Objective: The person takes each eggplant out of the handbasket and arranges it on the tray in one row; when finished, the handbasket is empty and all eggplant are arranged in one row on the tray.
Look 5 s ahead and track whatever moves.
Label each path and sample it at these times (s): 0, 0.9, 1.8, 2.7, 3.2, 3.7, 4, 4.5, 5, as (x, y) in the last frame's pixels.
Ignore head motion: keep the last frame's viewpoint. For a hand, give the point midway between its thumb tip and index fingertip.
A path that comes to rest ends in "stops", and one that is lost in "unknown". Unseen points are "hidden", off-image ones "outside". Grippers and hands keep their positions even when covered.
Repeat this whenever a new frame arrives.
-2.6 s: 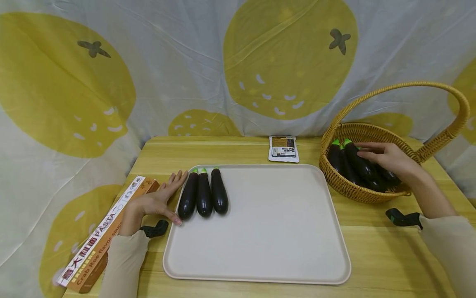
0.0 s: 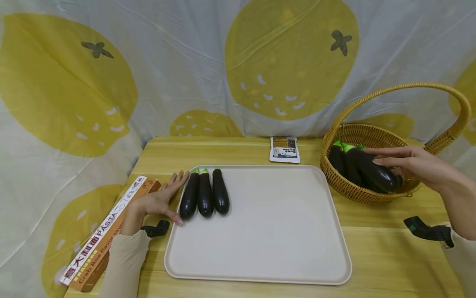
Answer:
dark purple eggplant: (373, 171) (281, 184) (240, 190) (237, 194) stops
right hand: (367, 155) (273, 173) (234, 180) (230, 182) (228, 185) (229, 183) (239, 179) (301, 166) (362, 155)

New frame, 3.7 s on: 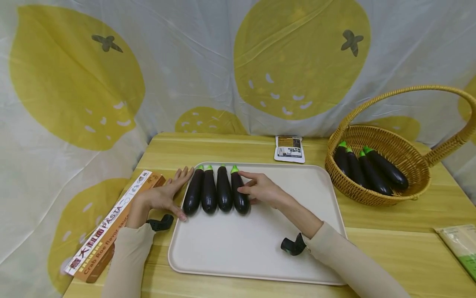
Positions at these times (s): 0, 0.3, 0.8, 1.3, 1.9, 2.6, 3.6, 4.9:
right hand: (234, 181) (244, 177) (307, 166) (369, 156) (383, 152) (377, 157) (374, 154) (378, 152)

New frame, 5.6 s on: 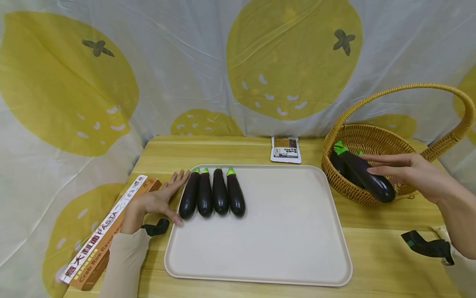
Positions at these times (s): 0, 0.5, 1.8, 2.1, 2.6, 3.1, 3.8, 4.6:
dark purple eggplant: (365, 174) (302, 189) (251, 194) stops
right hand: (363, 164) (294, 177) (243, 183) (243, 184) (244, 183) (243, 183) (242, 185) (264, 179)

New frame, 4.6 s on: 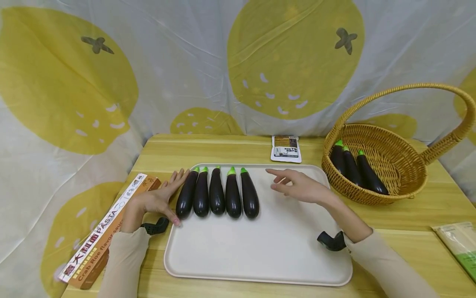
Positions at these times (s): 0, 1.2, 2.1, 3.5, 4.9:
right hand: (264, 179) (368, 164) (365, 161) (365, 161) (371, 159)

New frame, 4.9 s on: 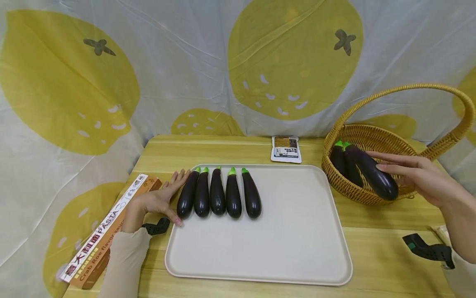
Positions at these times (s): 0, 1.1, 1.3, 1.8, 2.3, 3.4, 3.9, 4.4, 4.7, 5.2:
dark purple eggplant: (373, 173) (274, 191) (269, 194) (264, 194) (263, 195) (268, 193) stops
dark purple eggplant: (353, 170) (353, 170) (353, 170) (353, 170) (353, 170) (353, 170) (353, 170) (352, 168) (359, 168) (364, 168)
right hand: (370, 159) (268, 181) (262, 183) (258, 184) (257, 185) (340, 157) (355, 165) (351, 164) (359, 162) (359, 161)

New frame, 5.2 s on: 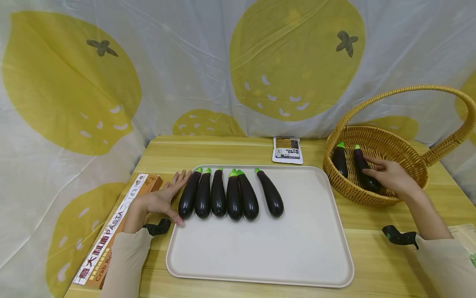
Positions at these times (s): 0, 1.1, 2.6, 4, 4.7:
dark purple eggplant: (366, 170) (373, 170) (354, 187) (281, 197) (281, 198)
right hand: (361, 162) (368, 161) (353, 176) (277, 191) (277, 191)

